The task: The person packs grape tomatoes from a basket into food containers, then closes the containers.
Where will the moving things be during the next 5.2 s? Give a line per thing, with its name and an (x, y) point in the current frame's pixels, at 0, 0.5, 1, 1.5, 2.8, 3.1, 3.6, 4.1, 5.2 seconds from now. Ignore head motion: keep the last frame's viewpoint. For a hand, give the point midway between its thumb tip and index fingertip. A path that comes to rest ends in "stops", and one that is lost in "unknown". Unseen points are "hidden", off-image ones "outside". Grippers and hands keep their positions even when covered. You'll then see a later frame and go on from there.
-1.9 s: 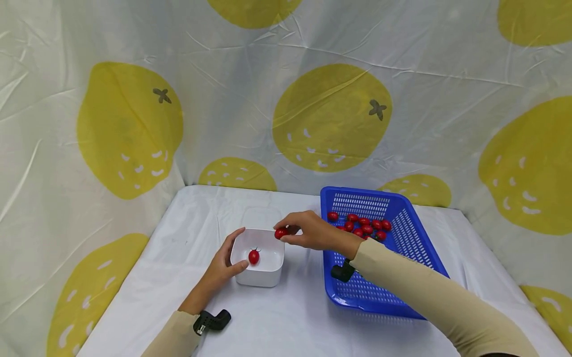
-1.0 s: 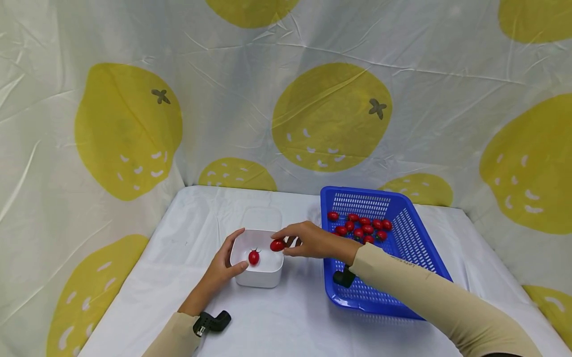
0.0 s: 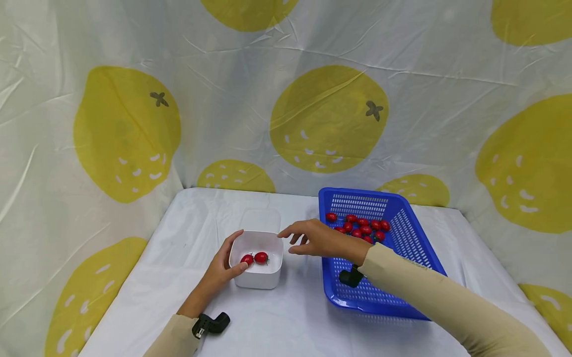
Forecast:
right hand: (290, 246) (306, 235) (317, 230) (329, 225) (339, 232) (337, 236) (338, 245) (338, 247) (348, 230)

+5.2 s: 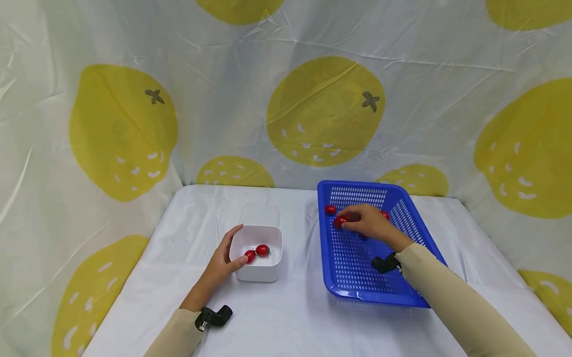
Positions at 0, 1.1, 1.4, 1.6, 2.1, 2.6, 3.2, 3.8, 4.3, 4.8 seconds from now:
red grape tomato: (340, 222) (312, 219) (303, 225) (299, 226) (285, 234) (278, 241) (264, 257) stops
right hand: (347, 223) (317, 219) (308, 225) (304, 226) (288, 236) (281, 244) (283, 246) (293, 237) (312, 220) (333, 210)

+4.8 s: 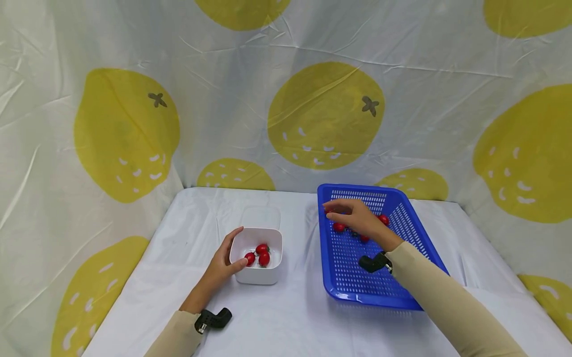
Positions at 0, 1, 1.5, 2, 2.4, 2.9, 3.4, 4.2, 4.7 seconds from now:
red grape tomato: (339, 227) (339, 227) (339, 227) (336, 231) (337, 232) (336, 230) (335, 225) (331, 206) (318, 204)
right hand: (333, 212) (343, 215) (341, 223) (341, 231) (342, 232) (341, 231) (341, 226) (336, 208) (325, 204)

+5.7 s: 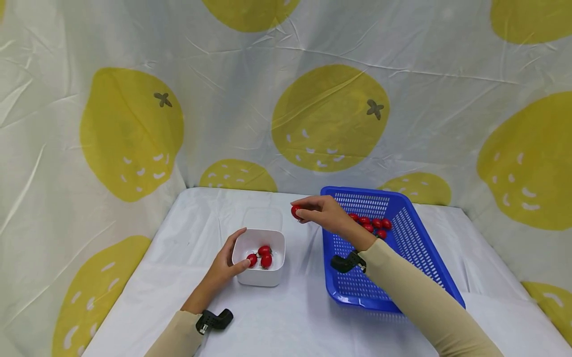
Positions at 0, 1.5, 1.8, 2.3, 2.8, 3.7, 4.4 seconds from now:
red grape tomato: (296, 211) (272, 250) (275, 268) stops
right hand: (300, 210) (275, 242) (275, 243) (277, 240) (289, 231) (319, 213) (330, 203)

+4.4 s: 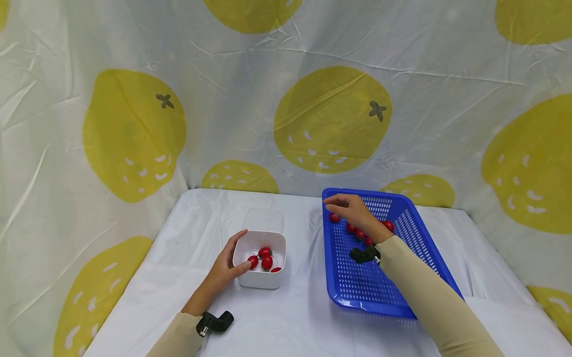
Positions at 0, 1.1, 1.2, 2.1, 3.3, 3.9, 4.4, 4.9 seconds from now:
red grape tomato: (334, 218) (334, 218) (334, 218) (334, 217) (339, 205) (331, 199) (306, 203) (287, 214)
right hand: (332, 205) (340, 212) (340, 213) (339, 220) (344, 206) (335, 198) (313, 204) (293, 215)

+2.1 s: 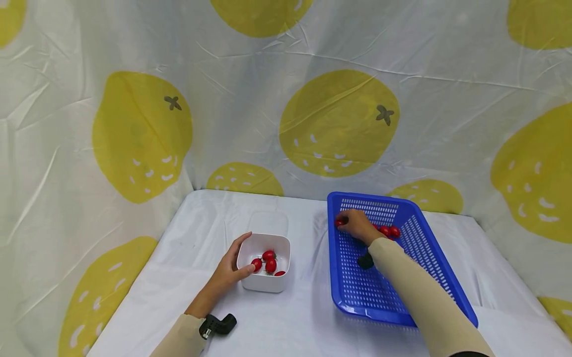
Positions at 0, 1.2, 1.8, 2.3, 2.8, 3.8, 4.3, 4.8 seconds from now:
red grape tomato: (340, 221) (345, 209) (337, 203) (312, 207) (293, 218) (275, 244) stops
right hand: (344, 224) (350, 210) (341, 202) (318, 208) (298, 219) (280, 246) stops

